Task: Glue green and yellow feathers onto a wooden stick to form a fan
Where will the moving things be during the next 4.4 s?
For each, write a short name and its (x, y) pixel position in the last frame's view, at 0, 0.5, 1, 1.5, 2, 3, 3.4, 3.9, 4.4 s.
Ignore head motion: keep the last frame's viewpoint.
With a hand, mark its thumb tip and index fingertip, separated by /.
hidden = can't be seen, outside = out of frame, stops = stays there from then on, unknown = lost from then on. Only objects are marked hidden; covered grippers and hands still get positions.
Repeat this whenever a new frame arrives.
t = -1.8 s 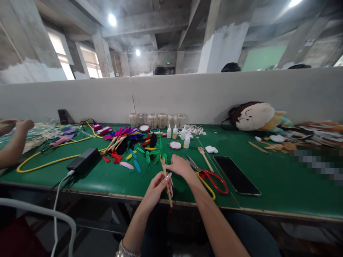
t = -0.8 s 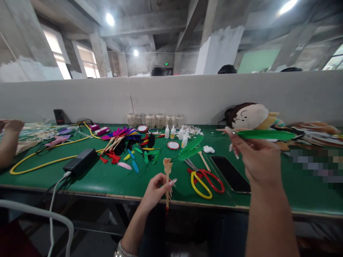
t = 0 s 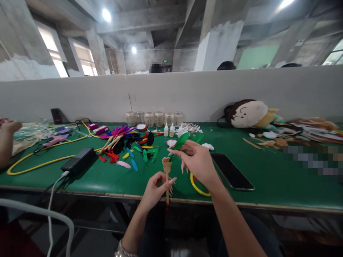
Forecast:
green feather: (182, 141) (181, 141) (180, 141) (181, 141) (181, 139) (203, 148) (202, 149) (192, 151) (156, 137)
left hand: (173, 180)/(168, 184) (173, 180)/(168, 184) (173, 180)/(169, 184) (173, 180)/(169, 184) (173, 180)/(169, 184) (176, 186)/(171, 190) (177, 186)/(172, 189) (176, 184)/(171, 188) (167, 173)/(167, 179)
right hand: (172, 150)/(173, 150) (172, 149)/(175, 152) (173, 149)/(172, 149) (172, 148)/(179, 152) (172, 149)/(175, 147) (195, 152)/(213, 161) (194, 151)/(212, 160) (203, 140)/(203, 134) (176, 193)/(177, 187)

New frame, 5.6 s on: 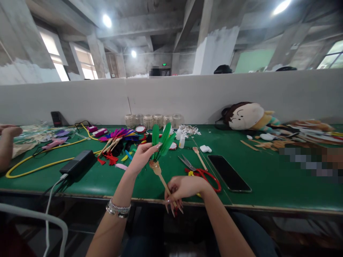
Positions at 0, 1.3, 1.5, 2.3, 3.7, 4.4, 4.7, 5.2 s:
green feather: (155, 137) (151, 137) (151, 138) (152, 138) (151, 138) (152, 138) (152, 138) (163, 133)
left hand: (160, 145)/(160, 149) (157, 148)/(159, 146) (160, 150)/(161, 146) (158, 151)/(160, 147) (157, 155)/(157, 164) (157, 155)/(161, 161) (153, 151)/(159, 155) (147, 158)/(140, 162)
right hand: (166, 204)/(166, 208) (165, 203)/(167, 207) (165, 203)/(166, 207) (166, 204)/(165, 206) (165, 204)/(165, 206) (165, 203)/(165, 206) (165, 202)/(165, 204) (164, 196)/(166, 198)

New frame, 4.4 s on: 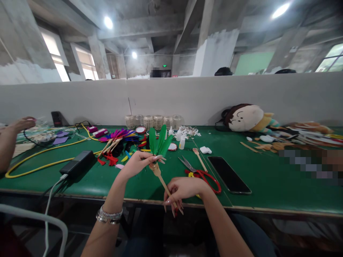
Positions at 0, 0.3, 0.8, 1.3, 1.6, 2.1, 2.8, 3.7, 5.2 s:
wooden fan stick: (162, 181) (163, 181) (167, 177) (169, 175) (174, 173) (174, 173) (173, 174) (174, 173) (168, 181)
green feather: (152, 139) (152, 139) (164, 134) (167, 132) (173, 128) (172, 129) (170, 129) (171, 129) (160, 152)
green feather: hidden hidden (151, 153) (151, 153) (151, 153) (151, 152) (150, 141) (143, 134) (144, 175)
left hand: (158, 157)/(161, 162) (154, 152)/(159, 157) (147, 159)/(140, 163) (143, 168)/(143, 171) (145, 166)/(141, 171) (149, 155)/(147, 149) (151, 144)/(148, 148) (150, 137)/(149, 137) (136, 185)/(137, 189)
right hand: (165, 205)/(165, 207) (165, 204)/(165, 206) (165, 197)/(167, 199) (168, 195)/(169, 196) (171, 191)/(172, 192) (172, 191)/(172, 193) (171, 193)/(172, 194) (173, 193)/(173, 194) (164, 186)/(179, 196)

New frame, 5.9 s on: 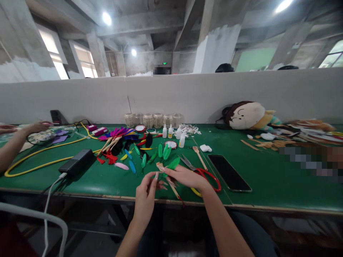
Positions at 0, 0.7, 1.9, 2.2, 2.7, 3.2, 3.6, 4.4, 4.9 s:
left hand: (157, 178)/(158, 174) (162, 188)/(160, 201) (160, 190)/(158, 201) (158, 193)/(153, 205) (154, 182)/(157, 199) (156, 186)/(158, 195) (164, 191)/(160, 207) (160, 188)/(158, 204) (161, 188)/(159, 202)
right hand: (162, 167)/(173, 185) (161, 176)/(175, 191) (160, 178)/(170, 191) (160, 174)/(169, 189) (163, 169)/(171, 183) (160, 170)/(172, 188) (159, 176)/(174, 187) (163, 172)/(177, 187) (164, 172)/(177, 187)

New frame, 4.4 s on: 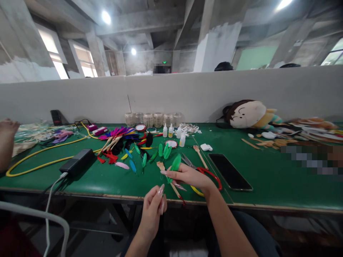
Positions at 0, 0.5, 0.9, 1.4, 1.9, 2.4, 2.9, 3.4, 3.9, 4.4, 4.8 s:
green feather: (175, 166) (176, 165) (176, 165) (190, 155) (185, 158) (182, 159) (182, 160) (180, 163) (170, 172) (165, 171) (160, 168)
left hand: (161, 188)/(159, 203) (162, 187)/(161, 201) (161, 187)/(159, 201) (158, 189)/(158, 202) (179, 205)/(176, 201) (166, 193)/(161, 209) (159, 190)/(161, 207) (159, 185)/(161, 185) (171, 190)/(168, 198) (160, 184)/(159, 189) (158, 183)/(159, 185)
right hand: (164, 172)/(178, 186) (165, 171)/(178, 186) (165, 171)/(180, 186) (177, 158)/(187, 171) (174, 162)/(187, 174) (170, 165)/(186, 179) (170, 165)/(185, 179) (169, 169)/(183, 183) (162, 179)/(178, 186) (172, 158)/(173, 168) (163, 176)/(168, 178)

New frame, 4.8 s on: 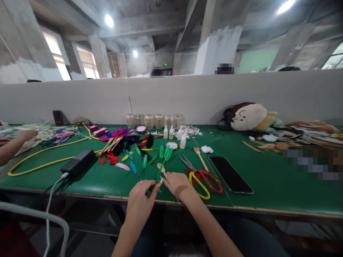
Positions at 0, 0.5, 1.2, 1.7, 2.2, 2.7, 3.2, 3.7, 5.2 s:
green feather: (161, 151) (163, 144) (161, 137) (158, 140) (154, 140) (150, 138) (148, 138) (148, 138) (146, 140)
green feather: (160, 170) (139, 167) (137, 158) (125, 163) (134, 154) (135, 148) (135, 147) (134, 146) (137, 147)
left hand: (158, 184)/(159, 187) (153, 178)/(152, 179) (148, 167)/(146, 173) (140, 162)/(146, 167) (145, 155)/(139, 169) (146, 151)/(141, 159) (146, 149)/(142, 157) (145, 149)/(139, 158) (151, 154)/(142, 165)
right hand: (164, 177)/(168, 179) (171, 176)/(174, 181) (170, 175)/(176, 184) (169, 176)/(177, 186) (169, 177)/(176, 188) (168, 180)/(175, 189) (167, 181)/(175, 190) stops

